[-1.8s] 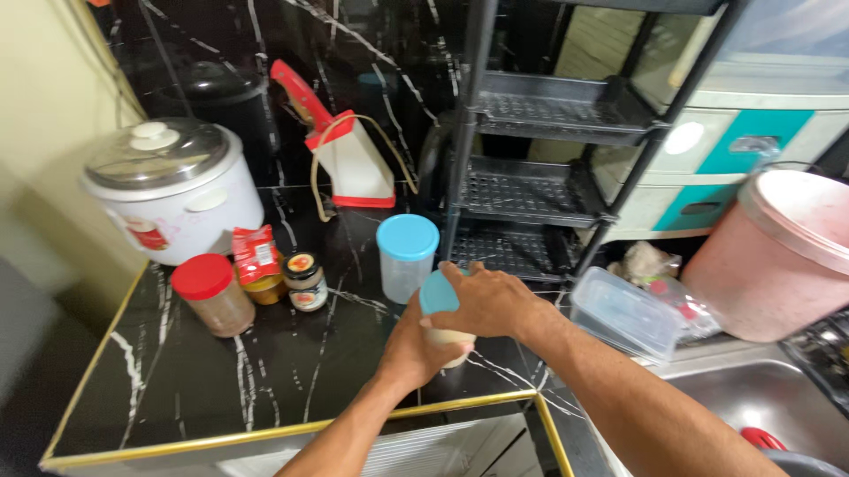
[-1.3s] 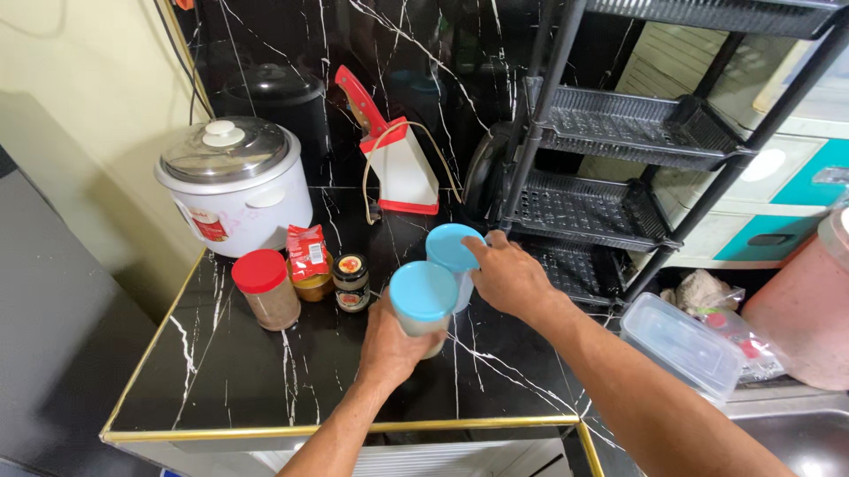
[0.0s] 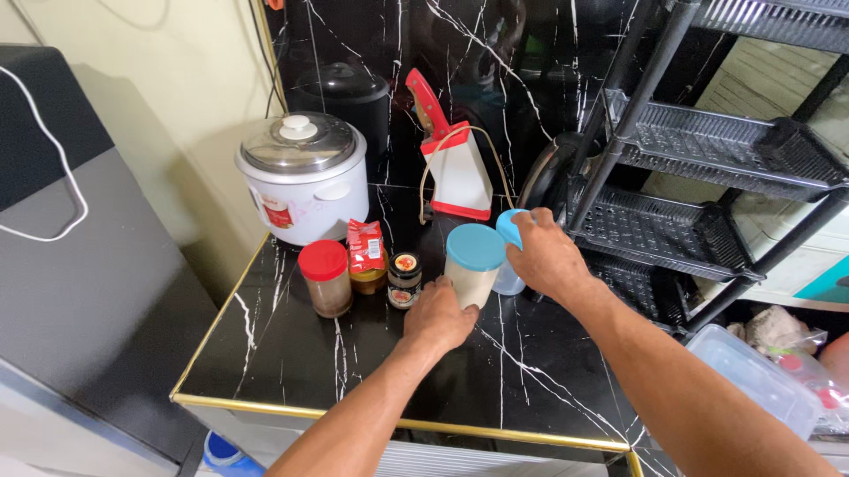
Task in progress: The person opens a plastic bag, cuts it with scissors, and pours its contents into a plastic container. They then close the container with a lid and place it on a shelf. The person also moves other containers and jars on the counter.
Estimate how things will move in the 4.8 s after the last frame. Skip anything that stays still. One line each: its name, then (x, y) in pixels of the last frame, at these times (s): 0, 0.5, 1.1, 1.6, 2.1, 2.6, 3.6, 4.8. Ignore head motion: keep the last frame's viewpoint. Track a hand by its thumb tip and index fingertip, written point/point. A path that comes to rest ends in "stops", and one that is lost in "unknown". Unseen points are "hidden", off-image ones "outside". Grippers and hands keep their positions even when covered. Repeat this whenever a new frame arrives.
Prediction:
empty blue-lidded clear container: (512, 252) (505, 271) (516, 249) stops
red-lidded jar of brown powder: (326, 280) (326, 280) (319, 271) (306, 258) (397, 187) (633, 153) (761, 137) (730, 116)
left hand: (474, 309)/(444, 286) (366, 245)/(349, 221) (330, 278)/(311, 234) (316, 248)/(286, 212) (412, 176)/(393, 120) (653, 141)/(611, 56) (705, 154)/(685, 111) (669, 177)/(654, 158)
right hand: (511, 247)/(518, 218) (474, 240)/(477, 221) (378, 255)/(380, 240) (342, 275)/(358, 234) (377, 222)/(427, 175) (597, 186)/(659, 132) (742, 145)/(760, 123) (739, 94)/(713, 123)

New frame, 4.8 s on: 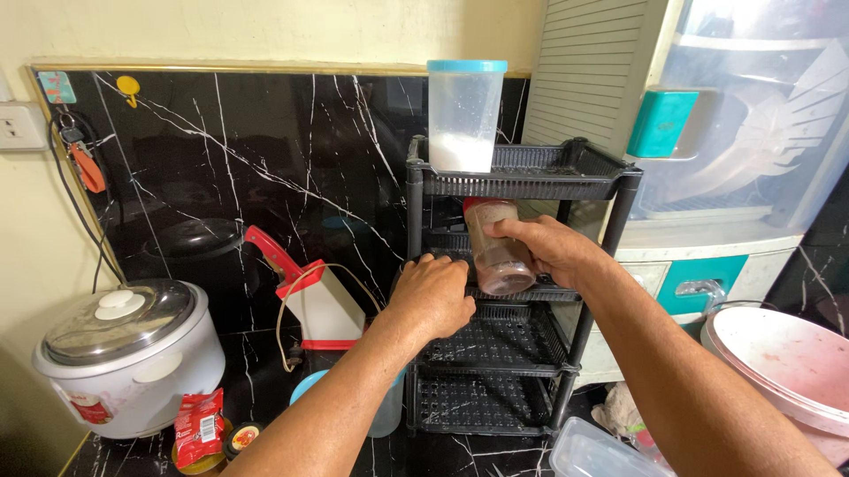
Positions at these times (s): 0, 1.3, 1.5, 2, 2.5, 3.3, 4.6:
red-lidded jar of brown powder: (497, 244) (494, 233) (499, 235) (507, 234) (504, 234) (471, 227) (443, 222)
left hand: (465, 303)/(455, 286) (466, 307)/(459, 283) (467, 306)/(459, 280) (477, 262)/(473, 251) (489, 258)/(477, 257) (478, 273)/(471, 260) (478, 297)/(480, 280)
right hand: (495, 228)/(500, 243) (483, 239)/(505, 206) (485, 241)/(515, 209) (506, 250)/(540, 223) (518, 248)/(531, 229) (501, 262)/(498, 236) (510, 263)/(516, 264)

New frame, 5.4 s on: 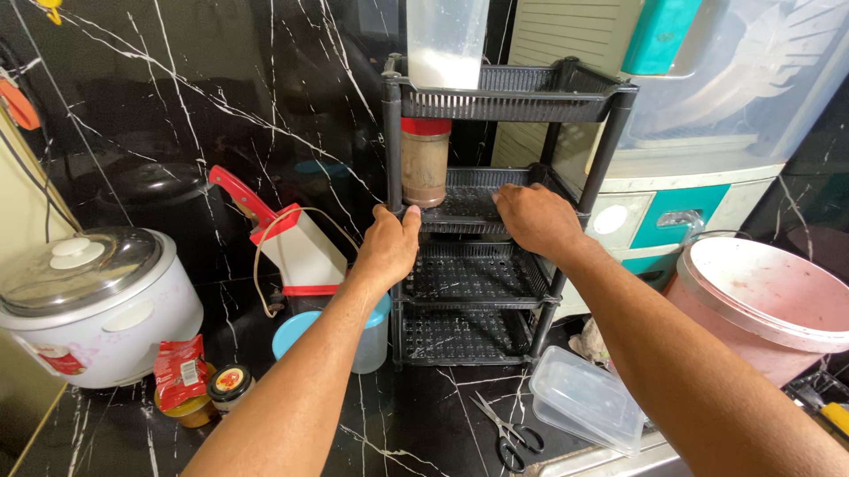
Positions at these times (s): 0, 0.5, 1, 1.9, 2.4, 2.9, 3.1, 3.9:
empty blue-lidded clear container: (371, 333) (371, 333) (371, 333) (371, 333) (371, 333) (371, 333) (371, 333) (346, 325)
left hand: (413, 207)/(380, 212) (415, 212)/(382, 212) (419, 210)/(392, 219) (310, 271)/(304, 263) (201, 325)/(196, 309) (197, 342)/(193, 324) (217, 340)/(213, 322) (306, 369)/(288, 290)
right hand: (498, 198)/(506, 201) (497, 200)/(505, 202) (507, 197)/(517, 197) (383, 259)/(386, 249) (270, 335)/(269, 321) (287, 367)/(285, 337) (290, 371)/(284, 340) (331, 326)/(329, 301)

